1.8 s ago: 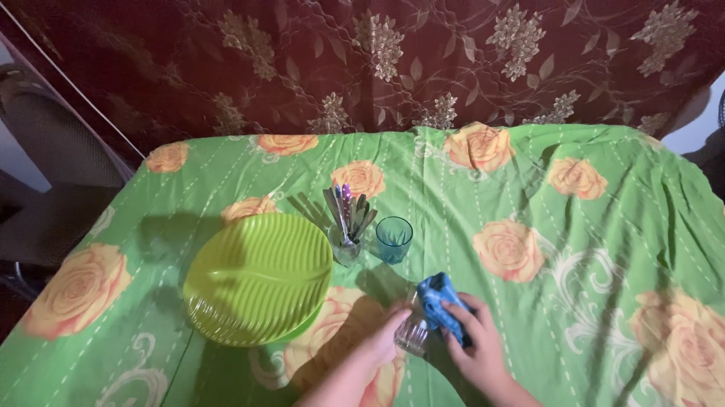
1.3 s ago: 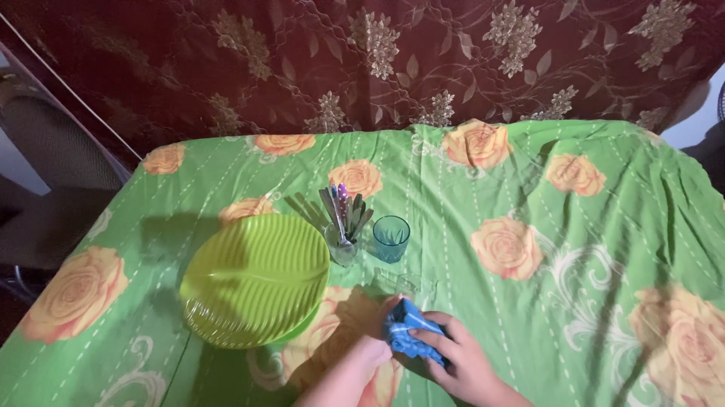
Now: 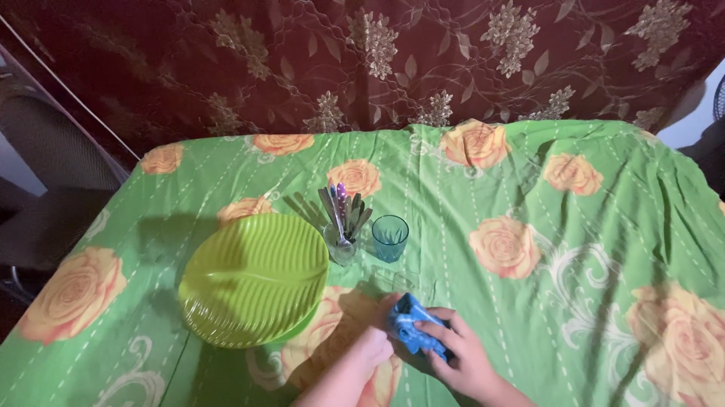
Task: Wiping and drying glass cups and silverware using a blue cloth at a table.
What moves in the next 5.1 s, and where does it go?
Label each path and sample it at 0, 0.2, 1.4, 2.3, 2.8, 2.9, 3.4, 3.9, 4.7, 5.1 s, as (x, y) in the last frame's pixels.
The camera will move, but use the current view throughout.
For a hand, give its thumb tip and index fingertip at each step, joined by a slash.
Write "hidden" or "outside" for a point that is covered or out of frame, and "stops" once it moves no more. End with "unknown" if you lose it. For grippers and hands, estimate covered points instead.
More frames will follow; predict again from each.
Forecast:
blue cloth: (417, 326) (438, 303) (433, 303) (416, 325) (455, 299) (449, 303) (420, 319) (416, 331) (417, 326) (436, 303)
left hand: (400, 290)/(393, 299) (408, 303)/(415, 302) (402, 301)/(414, 297) (397, 297)/(406, 305) (418, 310)/(421, 305) (415, 307)/(417, 307) (412, 305)/(419, 311) (414, 299)/(415, 310) (403, 296)/(419, 303) (399, 304)/(410, 307)
right hand: (429, 353)/(417, 328) (441, 332)/(440, 304) (437, 332)/(435, 304) (429, 349)/(416, 325) (456, 313)/(463, 288) (451, 317)/(455, 290) (431, 347)/(421, 321) (435, 356)/(418, 332) (433, 354)/(418, 327) (440, 326)/(440, 298)

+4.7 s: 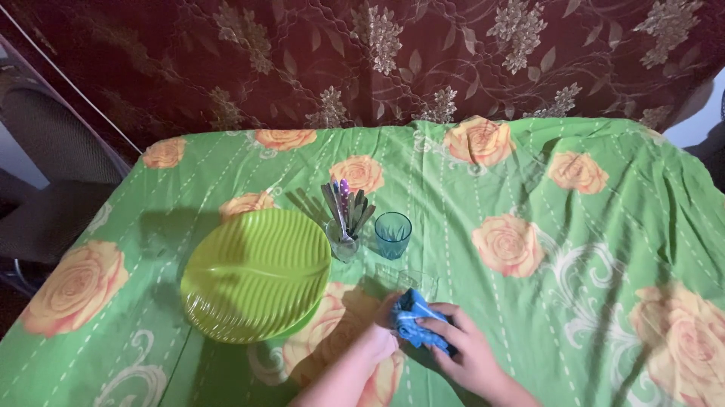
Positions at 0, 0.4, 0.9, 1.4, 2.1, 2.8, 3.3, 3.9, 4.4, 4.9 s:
clear drinking glass: (412, 302) (414, 309) (412, 304) (413, 310) (415, 308) (396, 297) (413, 310) (400, 298) (428, 319) (398, 299)
blue cloth: (419, 321) (438, 297) (414, 323) (435, 299) (450, 310) (431, 321) (442, 322) (424, 314) (447, 310) (426, 306)
left hand: (405, 291)/(420, 298) (401, 298)/(412, 302) (398, 295)/(414, 299) (405, 304)/(412, 294) (410, 320)/(402, 279) (391, 301)/(385, 280) (408, 322)/(405, 284) (390, 290)/(399, 292) (424, 327)/(418, 290) (377, 287)/(386, 287)
right hand: (435, 349)/(420, 322) (442, 321)/(442, 293) (429, 348)/(417, 326) (445, 324)/(442, 297) (457, 305)/(459, 284) (431, 331)/(434, 303) (453, 311)/(437, 297) (425, 340)/(424, 310) (456, 301)/(445, 285) (423, 337)/(423, 309)

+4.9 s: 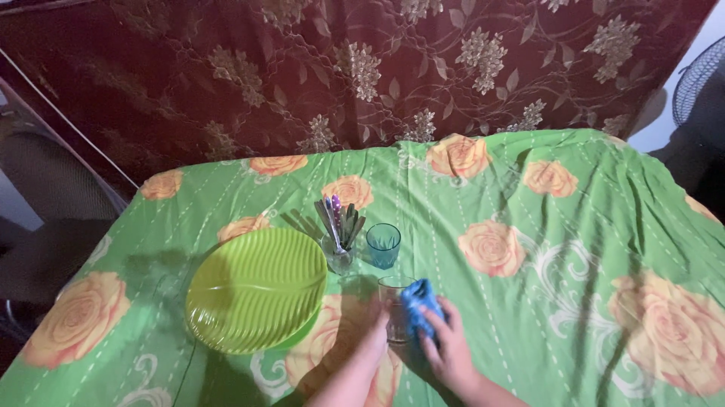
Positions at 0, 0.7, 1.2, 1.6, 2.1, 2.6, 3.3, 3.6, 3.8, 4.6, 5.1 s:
clear drinking glass: (395, 309) (397, 309) (395, 307) (394, 308) (403, 308) (393, 308) (389, 320) (399, 322) (401, 324) (397, 321) (393, 322)
blue cloth: (421, 310) (417, 319) (429, 317) (418, 315) (435, 313) (413, 316) (409, 319) (431, 320) (434, 318) (432, 320) (416, 314)
left hand: (374, 297)/(383, 299) (372, 296)/(391, 293) (388, 309)/(391, 306) (383, 316)/(399, 312) (403, 314)/(388, 289) (393, 295)/(390, 293) (367, 307)/(391, 307) (404, 326)/(398, 307) (402, 332)/(399, 311) (400, 330)/(393, 305) (393, 336)/(382, 310)
right hand: (420, 340)/(418, 312) (419, 348)/(415, 318) (433, 323)/(440, 298) (415, 343)/(419, 312) (437, 321)/(444, 293) (419, 353)/(410, 325) (424, 347)/(411, 329) (433, 328)/(439, 300) (436, 327)/(438, 302) (434, 334)/(437, 310) (420, 344)/(414, 319)

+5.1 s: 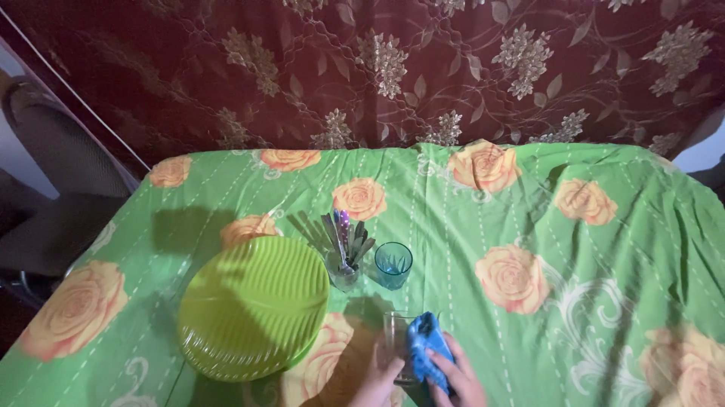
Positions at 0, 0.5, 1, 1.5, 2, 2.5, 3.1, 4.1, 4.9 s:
clear drinking glass: (402, 347) (404, 347) (425, 346) (447, 301) (450, 280) (451, 276) (450, 280) (401, 302) (398, 335)
blue cloth: (429, 349) (437, 357) (454, 345) (475, 316) (478, 288) (481, 278) (481, 282) (423, 320) (439, 343)
left hand: (400, 364)/(391, 332) (402, 352)/(403, 337) (425, 344)/(422, 329) (446, 286)/(452, 287) (450, 270)/(454, 268) (451, 264)/(457, 269) (451, 266)/(452, 281) (381, 309)/(406, 312) (407, 363)/(395, 317)
right hand: (431, 384)/(427, 356) (434, 374)/(441, 347) (455, 354)/(454, 340) (474, 330)/(489, 303) (479, 300)/(487, 272) (482, 285)/(490, 262) (482, 290)/(490, 268) (421, 349)/(424, 317) (433, 363)/(454, 325)

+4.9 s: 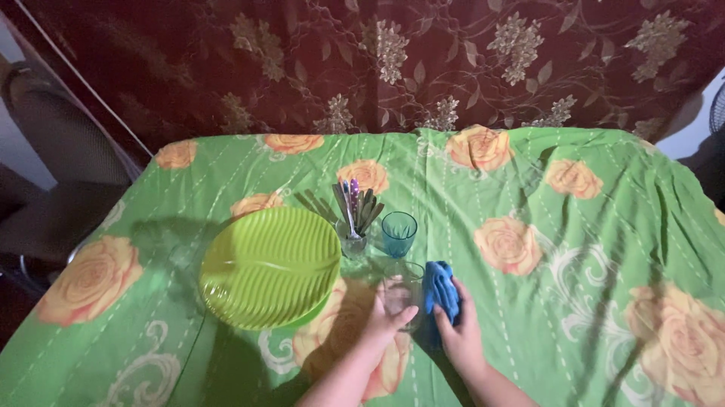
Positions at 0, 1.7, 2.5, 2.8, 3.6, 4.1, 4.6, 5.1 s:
clear drinking glass: (402, 295) (377, 277) stops
blue cloth: (439, 297) (453, 295) (450, 293) (449, 295) (494, 277) (461, 292) stops
blue-tinted drinking glass: (398, 234) (398, 234) (398, 234) (415, 240) (468, 259) (430, 300) stops
left hand: (412, 312)/(399, 279) (496, 406)/(491, 355) outside (465, 206)/(480, 196) (450, 243)/(440, 245) (447, 306)/(415, 272) (450, 316)/(420, 276) (445, 311)/(417, 273)
right hand: (434, 315)/(452, 281) (454, 295)/(468, 278) (453, 294)/(465, 276) (459, 288)/(463, 276) (497, 283)/(500, 266) (464, 303)/(472, 277) (465, 300)/(470, 277) (458, 300)/(466, 277)

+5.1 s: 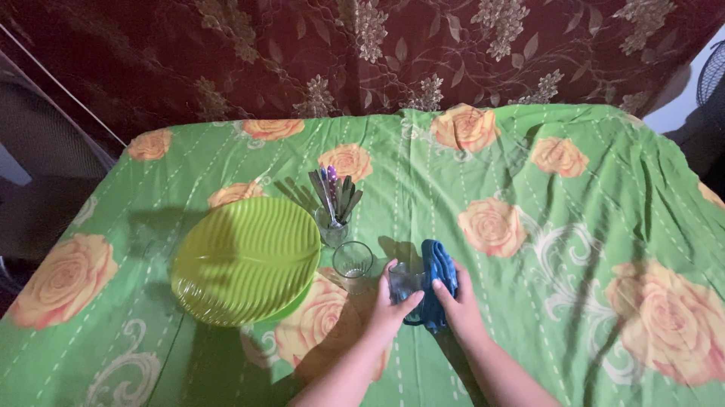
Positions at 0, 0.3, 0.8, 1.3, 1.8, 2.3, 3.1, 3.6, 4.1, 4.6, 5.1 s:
blue-tinted drinking glass: (408, 292) (407, 290) (408, 291) (407, 290) (406, 291) (406, 291) (404, 291) (425, 304) (402, 292) (422, 297) (407, 293)
left hand: (422, 298)/(396, 260) (421, 298)/(396, 261) (420, 296)/(395, 261) (409, 285)/(381, 272) (412, 285)/(394, 272) (413, 283)/(390, 271) (407, 281)/(387, 265) (434, 314)/(410, 272) (413, 289)/(377, 266) (427, 303)/(412, 272) (408, 288)/(396, 269)
right hand: (437, 285)/(445, 262) (423, 294)/(445, 261) (436, 283)/(444, 261) (430, 298)/(434, 272) (438, 282)/(440, 264) (439, 281)/(440, 264) (431, 298)/(437, 273) (454, 281)/(457, 265) (437, 302)/(446, 277) (444, 283)/(443, 265) (431, 305)/(442, 278)

